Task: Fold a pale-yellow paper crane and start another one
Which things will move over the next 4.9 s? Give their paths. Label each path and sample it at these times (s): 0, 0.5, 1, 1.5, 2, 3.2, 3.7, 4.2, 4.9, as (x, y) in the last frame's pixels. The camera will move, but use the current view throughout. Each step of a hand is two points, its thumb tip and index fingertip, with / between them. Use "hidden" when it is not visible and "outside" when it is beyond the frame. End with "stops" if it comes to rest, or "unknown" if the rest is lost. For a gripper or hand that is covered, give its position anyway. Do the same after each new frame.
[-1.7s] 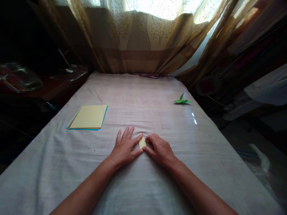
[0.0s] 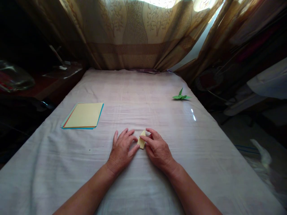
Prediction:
pale-yellow folded paper crane: (142, 140) (140, 144) (140, 146) (140, 146) (141, 145) (142, 146) (143, 146) (140, 143) (143, 146)
left hand: (136, 145)/(137, 142) (139, 150)/(138, 149) (136, 145)/(135, 146) (137, 145)/(135, 147) (138, 148)/(136, 151) (137, 147)/(138, 144) (137, 148)/(137, 148) (134, 139)/(134, 136) (137, 144)/(141, 141)
right hand: (148, 144)/(140, 137) (142, 146)/(142, 146) (144, 141)/(142, 143) (144, 143)/(142, 144) (146, 145)/(145, 147) (146, 143)/(146, 142) (145, 145)/(146, 139) (145, 144)/(144, 143) (152, 148)/(147, 148)

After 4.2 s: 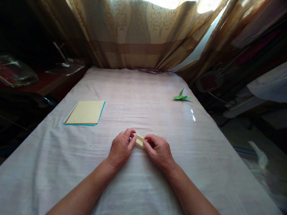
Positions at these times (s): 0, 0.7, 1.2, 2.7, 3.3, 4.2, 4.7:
left hand: (134, 137)/(135, 134) (137, 141)/(141, 139) (138, 140)/(142, 138) (137, 139)/(135, 142) (134, 138)/(133, 133) (138, 140)/(140, 140) (140, 141)/(141, 141)
right hand: (145, 142)/(144, 141) (151, 146)/(147, 146) (149, 145)/(144, 144) (142, 136)/(142, 139) (141, 136)/(142, 137) (148, 142)/(146, 143) (152, 143)/(149, 141)

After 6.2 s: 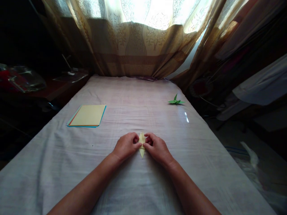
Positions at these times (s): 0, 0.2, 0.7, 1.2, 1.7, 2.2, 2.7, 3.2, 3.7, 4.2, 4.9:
left hand: (139, 144)/(138, 143) (139, 144)/(138, 144) (138, 144)/(139, 145) (137, 146)/(140, 147) (138, 146)/(140, 148) (136, 150)/(140, 150) (137, 153)/(141, 150) (136, 144)/(137, 143) (140, 140)/(138, 143) (141, 149)/(138, 144) (140, 141)/(139, 141)
right hand: (145, 144)/(143, 137) (146, 144)/(143, 138) (146, 145)/(144, 145) (147, 145)/(142, 145) (147, 146)/(141, 146) (148, 149)/(141, 146) (148, 154)/(141, 149) (150, 150)/(143, 147) (149, 152)/(146, 143) (148, 148)/(146, 148) (147, 143)/(142, 141)

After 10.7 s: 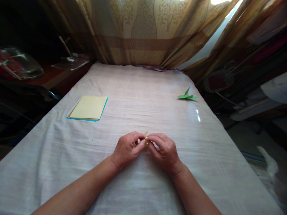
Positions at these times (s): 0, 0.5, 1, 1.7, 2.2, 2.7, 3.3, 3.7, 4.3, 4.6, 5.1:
right hand: (150, 141)/(145, 141) (149, 140)/(146, 141) (150, 141)/(148, 142) (150, 142)/(147, 143) (150, 141)/(148, 142) (151, 142)/(147, 142) (150, 143)/(148, 144) (151, 142)/(147, 144) stops

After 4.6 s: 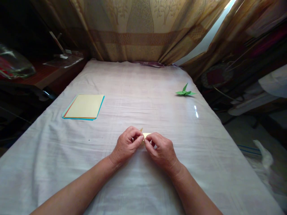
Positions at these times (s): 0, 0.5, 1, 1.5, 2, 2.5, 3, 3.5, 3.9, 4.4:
pale-yellow folded paper crane: (144, 137) (143, 138) (144, 138) (143, 138) (142, 140) (143, 141) (143, 140) (142, 140) (146, 137) (147, 132)
left hand: (142, 136)/(142, 140) (142, 136)/(142, 139) (143, 137)/(143, 141) (141, 135)/(139, 136) (138, 133)/(138, 135) (138, 135)/(139, 136) (136, 137)/(136, 136) (139, 139)/(140, 140) (140, 137)/(141, 133) (139, 132)/(137, 134)
right hand: (147, 139)/(146, 144) (146, 139)/(146, 144) (148, 140)/(148, 146) (147, 138)/(146, 142) (147, 138)/(146, 142) (148, 139)/(145, 142) (148, 139)/(145, 142) (154, 134)/(150, 132) (153, 132)/(153, 134) (154, 131)/(155, 131)

